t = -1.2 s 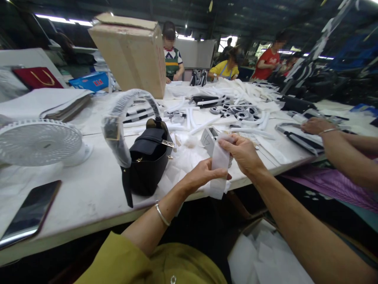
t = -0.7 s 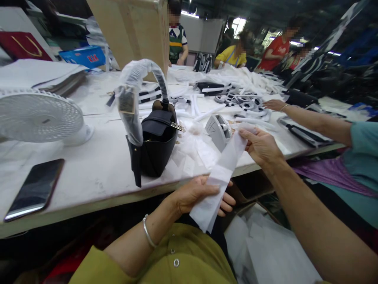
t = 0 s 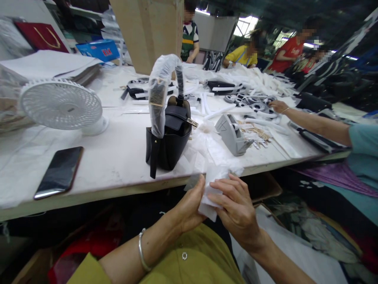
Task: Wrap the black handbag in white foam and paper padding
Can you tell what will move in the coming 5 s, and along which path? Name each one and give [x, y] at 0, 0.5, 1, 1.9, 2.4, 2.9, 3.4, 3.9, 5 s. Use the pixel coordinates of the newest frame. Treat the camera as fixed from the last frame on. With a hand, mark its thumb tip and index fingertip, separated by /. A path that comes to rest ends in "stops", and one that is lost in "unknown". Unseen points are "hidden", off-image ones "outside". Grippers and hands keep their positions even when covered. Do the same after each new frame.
white wrapping paper strip: [213, 189] [225, 181] [237, 185] [224, 178] [218, 192] [219, 174] [224, 178] [227, 164] [225, 175]
left hand: [203, 174]/[222, 186] [214, 211]/[212, 190] [236, 225]/[235, 200] [228, 192]/[227, 198] [232, 192]/[239, 189] [217, 172]/[214, 184] [227, 180]/[217, 186] [217, 172]/[213, 179] [233, 187]/[224, 186]
right hand: [217, 198]/[208, 200] [243, 164]/[243, 161] [243, 155]/[249, 156] [229, 158]/[232, 159] [223, 166]/[225, 167] [238, 159]/[237, 160] [245, 149]/[246, 150] [246, 146]/[245, 148] [228, 152]/[225, 151]

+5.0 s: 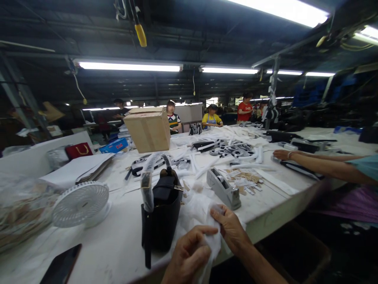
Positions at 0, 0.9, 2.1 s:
white wrapping paper strip: [211, 237] [198, 249] [189, 252]
left hand: [209, 246]/[210, 251] [199, 241]/[194, 253] [189, 227]/[188, 229]
right hand: [211, 209]/[213, 208] [209, 242]/[207, 254] [190, 225]/[198, 225]

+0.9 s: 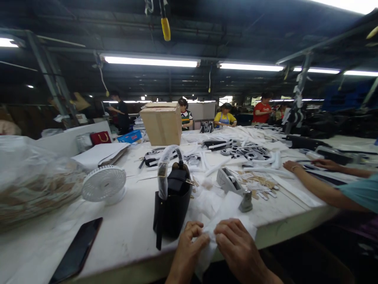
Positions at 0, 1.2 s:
white wrapping paper strip: [210, 241] [201, 241]
left hand: [210, 234]/[204, 244] [202, 219]/[199, 220]
right hand: [221, 235]/[219, 247] [203, 217]/[210, 219]

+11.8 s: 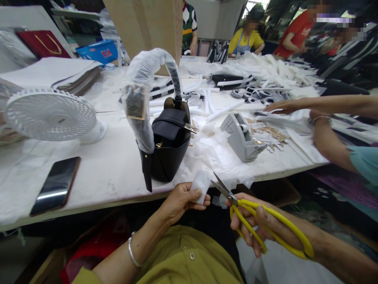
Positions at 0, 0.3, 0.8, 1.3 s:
yellow-handled scissors: [251, 215] [246, 216] [242, 211] [243, 211]
right hand: [256, 209]/[235, 219] [252, 211]/[225, 211] [253, 199]/[220, 208] [243, 197]/[221, 207]

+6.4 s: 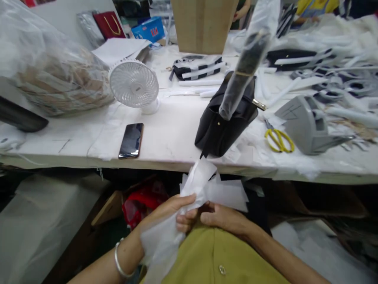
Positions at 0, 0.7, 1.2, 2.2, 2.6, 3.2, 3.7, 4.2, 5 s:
bundle of white foam strips: [189, 201] [221, 203] [231, 197] [234, 196] [236, 198] [233, 198] [236, 192] [269, 194] [320, 212]
left hand: [196, 196]/[193, 214] [235, 215]/[232, 215] [248, 215]/[243, 217] [252, 213]/[247, 211] [250, 219]/[249, 212] [247, 189]/[252, 211] [256, 203]/[254, 210] [294, 211]/[287, 214] [307, 225]/[307, 194]

